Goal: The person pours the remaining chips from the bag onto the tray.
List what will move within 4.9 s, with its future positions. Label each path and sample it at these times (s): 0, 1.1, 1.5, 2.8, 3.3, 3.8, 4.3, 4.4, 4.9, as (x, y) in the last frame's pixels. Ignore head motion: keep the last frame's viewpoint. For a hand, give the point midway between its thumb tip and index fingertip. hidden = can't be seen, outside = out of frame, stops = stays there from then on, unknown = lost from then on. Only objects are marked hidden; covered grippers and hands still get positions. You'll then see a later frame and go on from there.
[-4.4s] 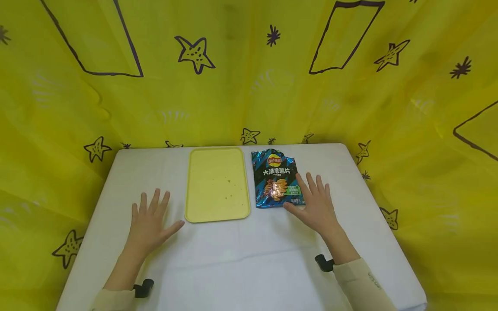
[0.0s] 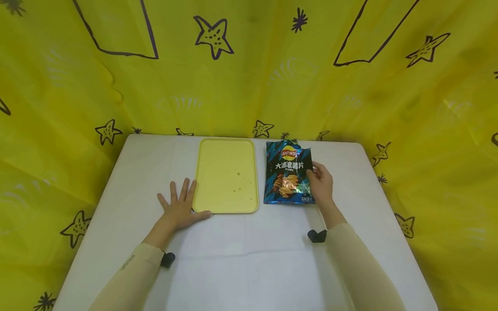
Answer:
blue potato chip bag: (289, 174) (276, 166) (273, 168) (261, 172) stops
right hand: (314, 165) (298, 157) (294, 157) (275, 156) (269, 157) (268, 155) (264, 155) (264, 155) (260, 153)

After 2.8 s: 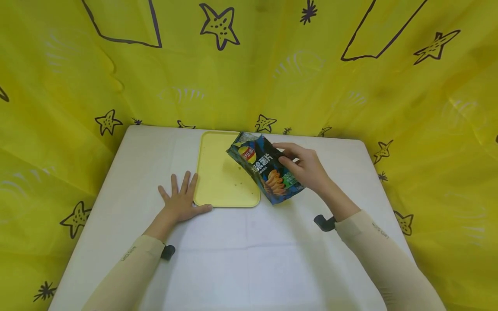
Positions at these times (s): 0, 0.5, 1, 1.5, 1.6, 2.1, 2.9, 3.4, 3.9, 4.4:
right hand: (280, 152) (274, 153) (272, 150) (269, 150) (268, 150) (265, 148) (258, 148) (255, 148) (253, 144) (248, 143)

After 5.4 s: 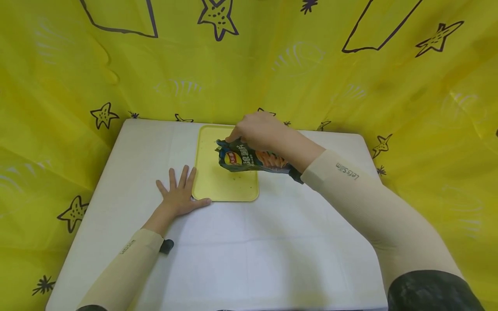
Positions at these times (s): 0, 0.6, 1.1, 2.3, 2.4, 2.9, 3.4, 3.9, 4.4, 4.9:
blue potato chip bag: (254, 158) (250, 155) (250, 154) (250, 157) (249, 154) (249, 156) (246, 155) (245, 154) (240, 155) (239, 156)
right hand: (239, 140) (233, 136) (234, 136) (234, 138) (235, 137) (232, 138) (230, 138) (228, 136) (227, 145) (227, 144)

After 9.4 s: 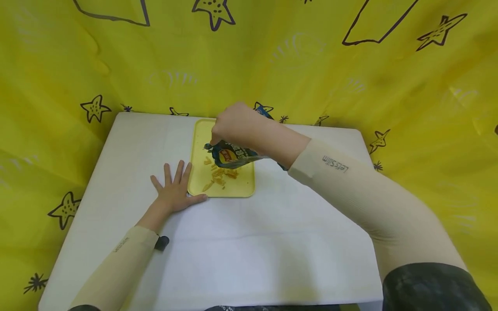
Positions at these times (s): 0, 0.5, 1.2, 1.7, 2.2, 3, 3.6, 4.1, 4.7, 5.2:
blue potato chip bag: (235, 154) (230, 154) (224, 151) (232, 157) (240, 161) (233, 154) (231, 151) stops
right hand: (226, 145) (219, 148) (213, 139) (207, 133) (229, 137) (226, 143) (227, 144) (225, 142) (221, 136) (225, 139)

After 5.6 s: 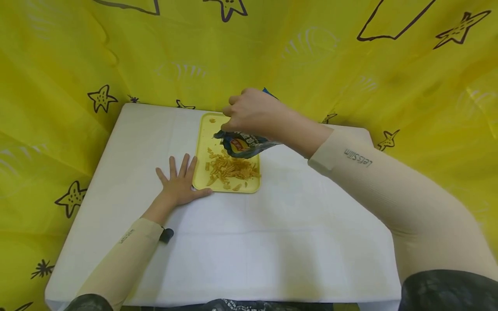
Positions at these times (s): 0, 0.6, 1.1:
blue potato chip bag: (247, 143) (262, 142) (284, 148)
right hand: (241, 129) (279, 114) (321, 144)

